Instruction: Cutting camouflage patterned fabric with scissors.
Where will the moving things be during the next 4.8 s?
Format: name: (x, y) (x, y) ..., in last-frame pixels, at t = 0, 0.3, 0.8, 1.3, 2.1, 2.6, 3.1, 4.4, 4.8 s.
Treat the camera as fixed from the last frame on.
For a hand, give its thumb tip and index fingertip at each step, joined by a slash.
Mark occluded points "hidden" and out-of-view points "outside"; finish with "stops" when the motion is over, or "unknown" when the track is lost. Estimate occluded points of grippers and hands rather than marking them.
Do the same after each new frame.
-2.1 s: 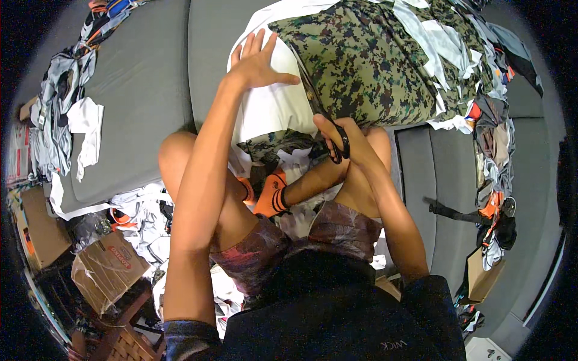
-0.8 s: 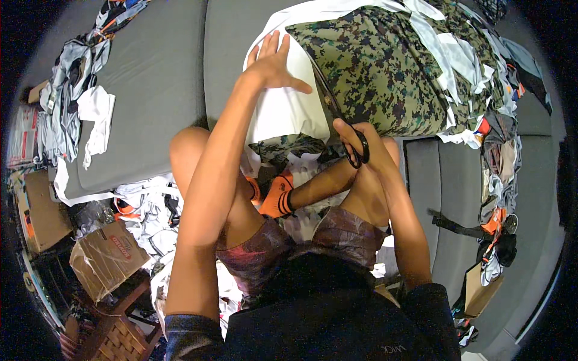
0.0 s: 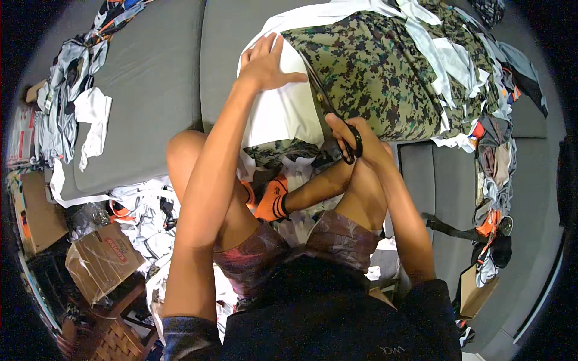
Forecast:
black-handled tailor scissors: (331, 110) (333, 104) (336, 103) (336, 103) (334, 94) (333, 93) (334, 92) (324, 86) (320, 81)
right hand: (330, 119)/(344, 147) (331, 115)/(347, 141) (334, 114)/(353, 140) (333, 117)/(354, 141) (331, 104)/(353, 131) (331, 102)/(353, 129) (335, 98)/(352, 127) (322, 94)/(346, 121) (317, 87)/(337, 114)

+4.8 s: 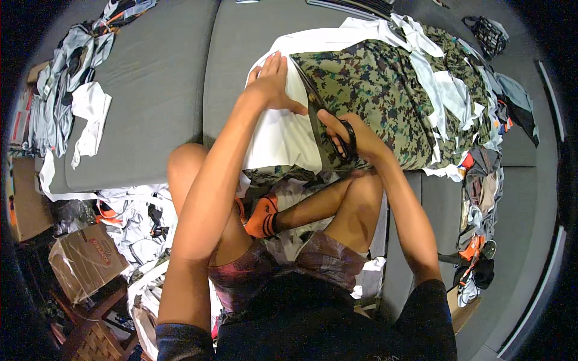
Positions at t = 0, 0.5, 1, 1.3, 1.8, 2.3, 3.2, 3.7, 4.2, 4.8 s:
black-handled tailor scissors: (324, 110) (321, 110) (319, 106) (318, 106) (313, 104) (310, 103) (299, 94) (297, 85) stops
right hand: (321, 115)/(337, 144) (317, 119)/(336, 148) (318, 111)/(331, 140) (316, 110)/(330, 140) (312, 111)/(326, 142) (309, 110)/(323, 141) (298, 98)/(311, 128) (292, 89)/(308, 120) (293, 90)/(308, 122) (296, 84)/(312, 114)

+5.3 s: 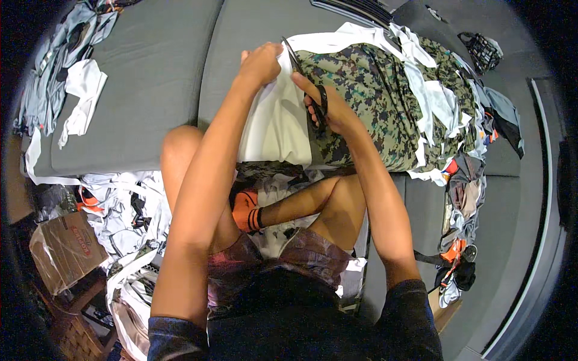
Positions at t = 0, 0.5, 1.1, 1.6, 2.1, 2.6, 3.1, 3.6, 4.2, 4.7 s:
black-handled tailor scissors: (303, 75) (304, 98) (235, 23) (182, 45) stops
camouflage fabric piece: (367, 98) (367, 98) (367, 98) (367, 98) (345, 99) (433, 97) stops
white-bordered camouflage fabric sheet: (275, 120) (276, 122) (285, 128) (286, 130) (264, 124) (284, 106) (303, 180) (307, 117) (232, 52) (245, 87)
left hand: (270, 63)/(280, 54) (271, 62)/(275, 53) (280, 69)/(277, 72) (279, 75)/(275, 73) (276, 68)/(270, 65) (298, 44)/(298, 40) (432, 126)/(424, 34) (143, 97)/(151, 75) (92, 50)/(100, 40) (134, 38)/(144, 25)
right hand: (296, 79)/(310, 106) (299, 106)/(313, 133) (234, 34)/(257, 36) (246, 32)/(252, 24) (379, 130)/(383, 130) (440, 109)/(450, 95) (426, 89)/(406, 116) unknown

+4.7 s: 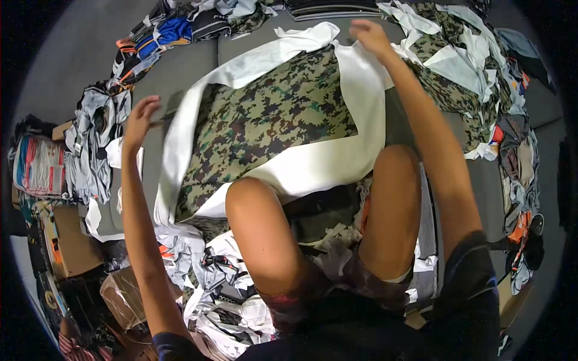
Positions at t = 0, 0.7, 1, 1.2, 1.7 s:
black-handled tailor scissors: (163, 120) (176, 105) (133, 113) (174, 95) (383, 124)
white-bordered camouflage fabric sheet: (271, 122) (298, 112) (348, 144) stops
left hand: (153, 112)/(157, 98) (161, 120)/(156, 119) (118, 122)/(111, 121) (144, 104)/(140, 98) (368, 96)/(365, 86)
right hand: (351, 31)/(351, 23) (368, 103)/(363, 88) (359, 116)/(352, 95) (343, 151)/(338, 125) (378, 157)/(374, 142)

